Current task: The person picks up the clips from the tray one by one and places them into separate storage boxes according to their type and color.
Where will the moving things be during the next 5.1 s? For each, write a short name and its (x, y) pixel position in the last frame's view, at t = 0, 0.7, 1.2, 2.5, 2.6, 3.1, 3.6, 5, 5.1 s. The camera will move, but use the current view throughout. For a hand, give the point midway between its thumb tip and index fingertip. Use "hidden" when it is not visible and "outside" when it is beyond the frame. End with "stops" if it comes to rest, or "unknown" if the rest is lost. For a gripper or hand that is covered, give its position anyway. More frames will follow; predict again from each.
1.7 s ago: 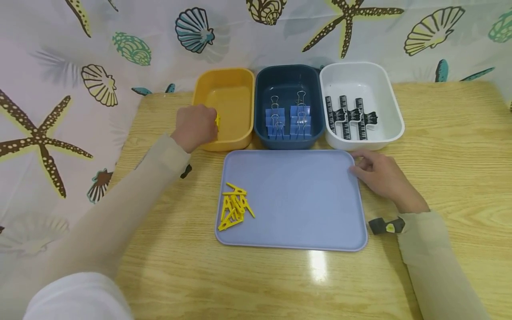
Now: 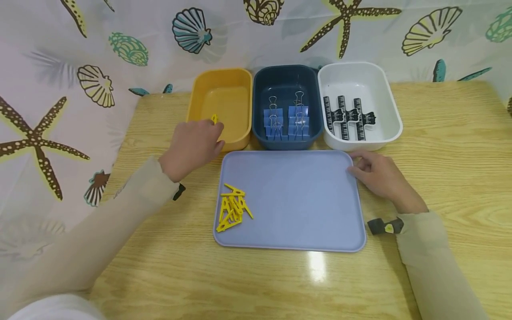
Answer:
yellow clothespin: (224, 208) (224, 208) (224, 208) (224, 208) (224, 208) (226, 203) (232, 190) hidden hidden
yellow clothespin: (234, 191) (234, 191) (234, 191) (234, 191) (238, 192) (239, 190) (243, 181) hidden hidden
yellow clothespin: (243, 207) (243, 207) (243, 207) (243, 207) (243, 207) (247, 206) (257, 198) (264, 191) (264, 190)
yellow clothespin: (228, 225) (228, 225) (228, 225) (228, 225) (231, 223) (232, 216) (238, 205) hidden hidden
yellow clothespin: (234, 209) (234, 209) (234, 209) (234, 209) (234, 209) (237, 205) (243, 195) (253, 185) (253, 186)
left hand: (221, 142) (224, 153) (228, 163) (234, 207) (234, 207) (237, 203) (245, 192) (260, 187) (261, 189)

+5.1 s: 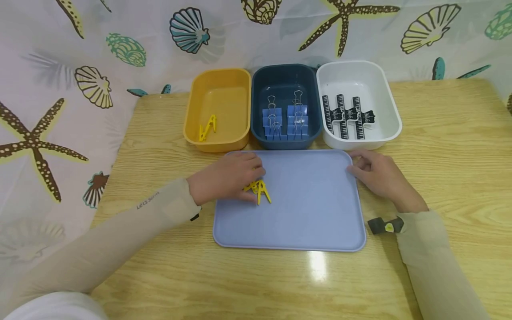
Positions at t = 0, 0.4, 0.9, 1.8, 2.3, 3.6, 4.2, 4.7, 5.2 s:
yellow clothespin: (263, 190) (263, 191) (263, 194) (260, 184) (253, 179) stops
yellow clothespin: (252, 186) hidden hidden hidden hidden (239, 179) stops
left hand: (260, 189) (262, 193) (264, 195) (260, 186) (252, 181) (241, 173) (234, 179) stops

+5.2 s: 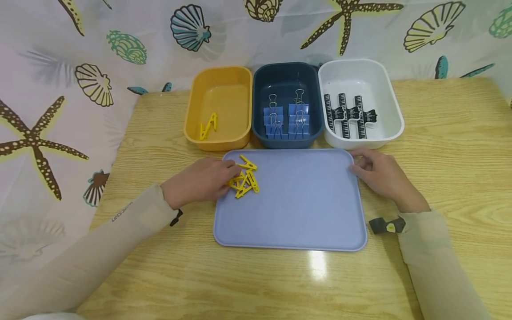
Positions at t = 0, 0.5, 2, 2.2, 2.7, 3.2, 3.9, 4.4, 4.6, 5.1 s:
yellow clothespin: (234, 181) (234, 180) (226, 157) (225, 153) (224, 142) (221, 134) (218, 127) (217, 125) stops
left hand: (236, 181) (235, 178) (231, 157) (229, 152) (224, 143) (218, 135) (218, 126) stops

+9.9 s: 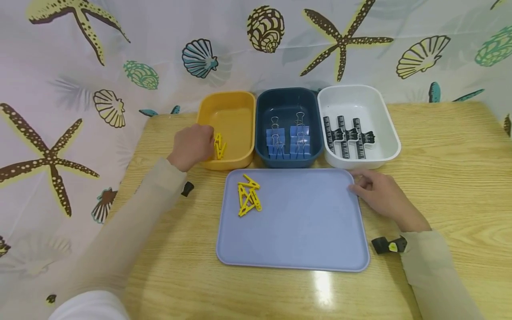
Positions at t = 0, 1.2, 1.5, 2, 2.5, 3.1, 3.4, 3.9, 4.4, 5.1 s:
left hand: (214, 144) (213, 145) (213, 147) (217, 149) (220, 156) (222, 162) (225, 166) (231, 181) (236, 193) (248, 203)

